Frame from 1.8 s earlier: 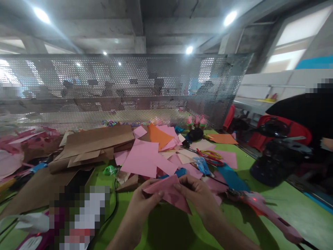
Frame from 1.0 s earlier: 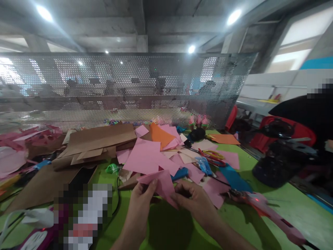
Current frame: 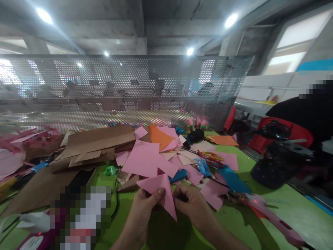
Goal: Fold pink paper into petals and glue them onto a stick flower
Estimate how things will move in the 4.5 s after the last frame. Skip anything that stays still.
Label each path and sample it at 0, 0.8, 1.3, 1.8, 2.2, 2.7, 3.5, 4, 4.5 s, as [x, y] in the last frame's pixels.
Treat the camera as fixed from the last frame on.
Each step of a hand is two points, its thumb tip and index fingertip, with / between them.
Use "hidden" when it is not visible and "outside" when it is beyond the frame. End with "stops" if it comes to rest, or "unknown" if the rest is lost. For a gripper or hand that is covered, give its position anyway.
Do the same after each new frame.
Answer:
small folded pink paper triangle: [162, 189] [161, 188] [171, 209] [176, 213] [180, 203] [165, 190] [179, 226] [171, 198] [171, 184]
left hand: [164, 187]/[162, 186] [159, 181]/[159, 182] [173, 197]/[176, 196] [172, 215]/[180, 214] [177, 209]/[174, 217] [154, 178]/[151, 177] [176, 205]/[178, 214] [165, 192]/[165, 199] [163, 187]/[159, 197]
right hand: [169, 199]/[174, 204] [164, 197]/[171, 209] [171, 188]/[173, 193] [172, 188]/[174, 192] [182, 178]/[185, 186] [179, 184]/[183, 185] [169, 194]/[169, 196] [172, 188]/[171, 189] [175, 186]/[179, 190]

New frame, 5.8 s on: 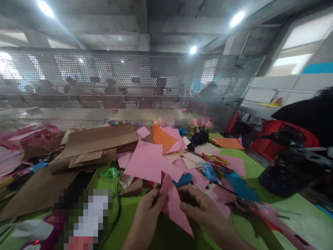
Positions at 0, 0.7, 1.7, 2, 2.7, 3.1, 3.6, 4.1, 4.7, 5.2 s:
small folded pink paper triangle: [173, 205] [185, 220] [165, 192] [167, 192] [160, 194] [159, 190] [158, 189] [159, 189] [176, 211] [179, 202]
left hand: [168, 193]/[167, 202] [175, 214]/[173, 222] [163, 188]/[162, 192] [163, 187]/[162, 192] [157, 183]/[155, 188] [154, 181]/[153, 186] [154, 181]/[151, 184] [154, 183]/[154, 185] [171, 198]/[173, 200] [169, 199]/[168, 197]
right hand: [178, 202]/[176, 196] [183, 192]/[187, 199] [171, 204]/[181, 214] [176, 204]/[183, 214] [170, 209]/[185, 221] [174, 203]/[176, 209] [177, 199]/[180, 209] [177, 199]/[181, 206] [176, 203]/[175, 201] [179, 201]/[178, 191]

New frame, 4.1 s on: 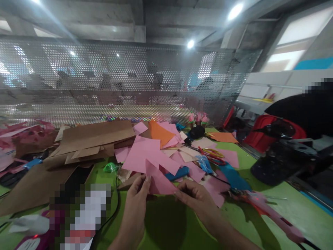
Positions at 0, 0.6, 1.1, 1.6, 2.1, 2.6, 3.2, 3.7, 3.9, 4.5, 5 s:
small folded pink paper triangle: [158, 181] [175, 201] [177, 193] [182, 198] [183, 199] [183, 202] [173, 189] [169, 192] [169, 191] [168, 189] [173, 199]
left hand: [153, 176]/[153, 178] [169, 189]/[171, 191] [167, 191]/[166, 189] [166, 189]/[165, 187] [162, 185]/[163, 187] [165, 187]/[162, 200] [161, 184]/[163, 194] [166, 186]/[168, 196] [168, 185]/[171, 192] [166, 182]/[167, 185] [168, 187]/[164, 201]
right hand: [175, 191]/[178, 197] [174, 194]/[173, 192] [177, 192]/[176, 183] [184, 190]/[181, 188] [182, 189]/[182, 191] [181, 191]/[181, 193] [175, 194]/[176, 191] [176, 191]/[181, 201] [175, 191]/[182, 202] [178, 189]/[183, 199] [177, 189]/[173, 192]

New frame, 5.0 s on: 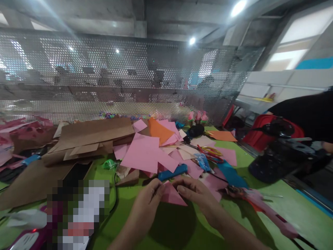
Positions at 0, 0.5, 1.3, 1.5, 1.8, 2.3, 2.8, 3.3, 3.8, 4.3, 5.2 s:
small folded pink paper triangle: [171, 195] [179, 195] [173, 193] [170, 189] [174, 189] [179, 196] [179, 195] [166, 192] [168, 192] [170, 186] [168, 177]
left hand: [166, 184]/[162, 197] [166, 188]/[162, 201] [162, 178]/[168, 190] [174, 190]/[176, 195] [171, 197]/[175, 205] [173, 194]/[175, 206] [171, 192]/[171, 200] [162, 180]/[162, 184] [163, 201]/[163, 207] [170, 194]/[174, 191] [158, 176]/[156, 187]
right hand: [175, 186]/[172, 189] [179, 181]/[179, 184] [176, 184]/[179, 188] [175, 185]/[177, 189] [174, 189]/[174, 188] [178, 184]/[180, 188] [179, 182]/[181, 186] [173, 191]/[177, 194] [171, 192]/[172, 186] [177, 184]/[179, 183] [179, 180]/[185, 187]

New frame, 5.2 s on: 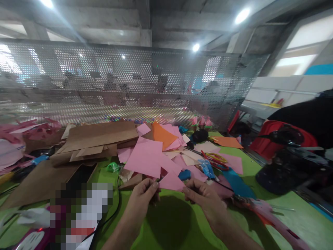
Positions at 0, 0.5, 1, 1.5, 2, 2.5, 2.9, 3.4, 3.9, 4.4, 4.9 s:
small folded pink paper triangle: [171, 183] [173, 181] [170, 187] [164, 211] [161, 205] [167, 214] hidden hidden hidden hidden hidden
left hand: [160, 181]/[158, 192] [160, 180]/[158, 191] [164, 186]/[160, 195] [166, 192]/[170, 193] [170, 198]/[171, 203] [172, 194]/[172, 199] [175, 200]/[173, 201] [176, 203]/[172, 202] [169, 195]/[170, 196] [154, 203]/[159, 203] [149, 216]/[158, 205]
right hand: [182, 186]/[187, 194] [183, 184]/[188, 191] [180, 187]/[185, 198] [179, 189]/[184, 201] [174, 195]/[181, 206] [177, 193]/[181, 204] [176, 194]/[182, 205] [176, 196]/[183, 207] [179, 191]/[183, 201] [168, 222]/[161, 216] [160, 184]/[151, 170]

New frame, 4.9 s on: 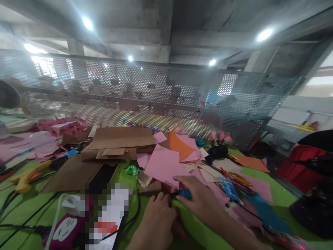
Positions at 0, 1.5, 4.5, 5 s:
large pink square paper sheet: [163, 165] outside outside outside
left hand: [168, 229]/[176, 219] outside unknown
right hand: [180, 197]/[171, 180] outside outside outside

